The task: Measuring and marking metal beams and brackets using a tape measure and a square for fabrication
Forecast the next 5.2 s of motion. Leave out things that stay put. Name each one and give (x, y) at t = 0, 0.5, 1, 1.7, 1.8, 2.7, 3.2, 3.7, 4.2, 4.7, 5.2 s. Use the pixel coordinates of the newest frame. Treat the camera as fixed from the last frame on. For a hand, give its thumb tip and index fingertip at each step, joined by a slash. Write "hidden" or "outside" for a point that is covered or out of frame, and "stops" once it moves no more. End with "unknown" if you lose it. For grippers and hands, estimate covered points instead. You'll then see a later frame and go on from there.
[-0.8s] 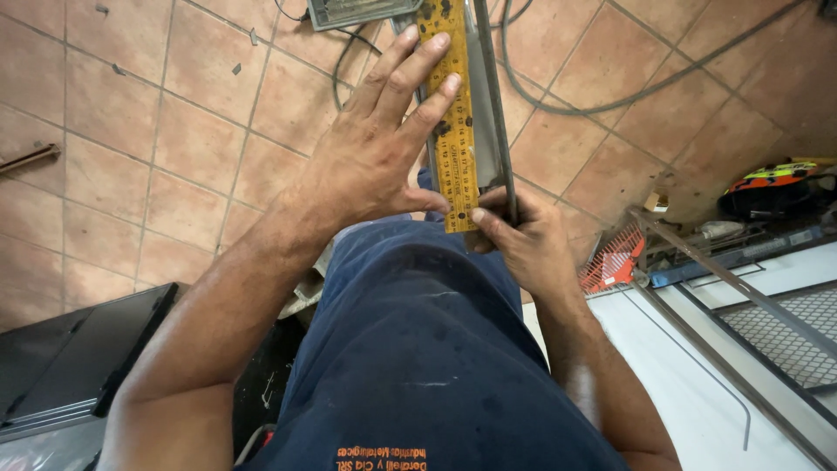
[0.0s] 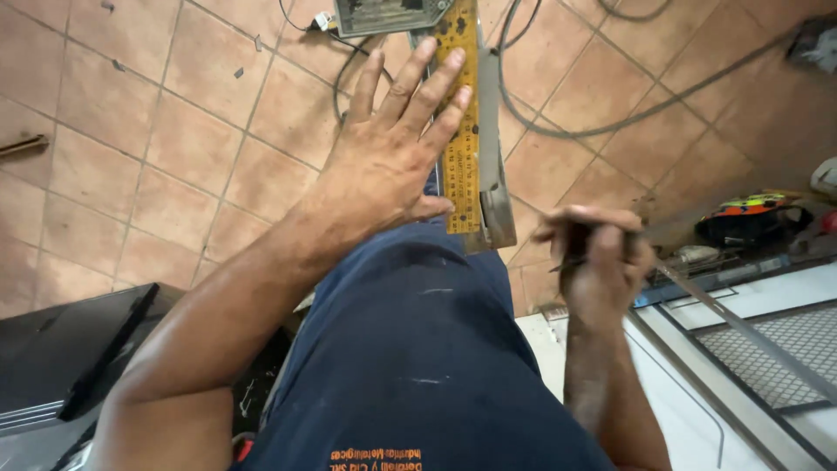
yellow try square with gray handle: (459, 81) (458, 80) (456, 76) (456, 75) (455, 76) (461, 71) (455, 75) (458, 80) (462, 84) (456, 100) (657, 252)
long pointed metal rod: (683, 217) (678, 287) (641, 259) (606, 257) (603, 261) (659, 340) (633, 265) (575, 332) (648, 255) (503, 113) (682, 280)
left hand: (448, 215)/(469, 89) (462, 181)/(469, 90) (444, 141)/(468, 83) (450, 137)/(469, 84) (449, 138)/(469, 84) (461, 196)/(474, 81) (451, 135)/(469, 84) (460, 198)/(472, 86) (462, 195)/(472, 82) (456, 200)/(458, 97) (580, 336)/(588, 290)
right hand: (597, 227)/(568, 216) (535, 132)/(554, 133) (499, 95)/(509, 103) (496, 101)/(501, 109) (497, 104)/(501, 114) (520, 211)/(534, 219) (500, 98)/(507, 106) (499, 215)/(510, 224) (547, 239)/(533, 227) (460, 218)/(468, 211) (523, 319)/(527, 313)

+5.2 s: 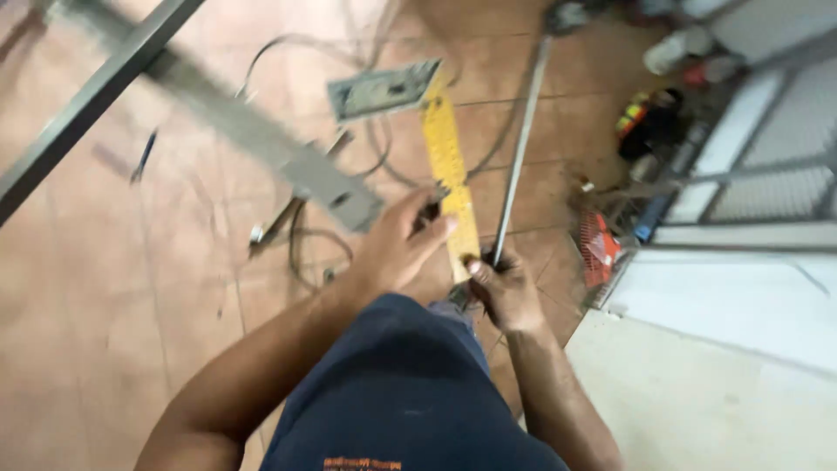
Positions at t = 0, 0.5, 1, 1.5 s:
yellow try square with gray handle: (443, 141) (768, 269) outside outside
long pointed metal rod: (519, 157) (777, 296) outside outside
left hand: (455, 216)/(450, 196) (736, 302)/(724, 288) outside outside
right hand: (466, 263)/(470, 259) (731, 338)/(711, 332) outside/(833, 296) outside

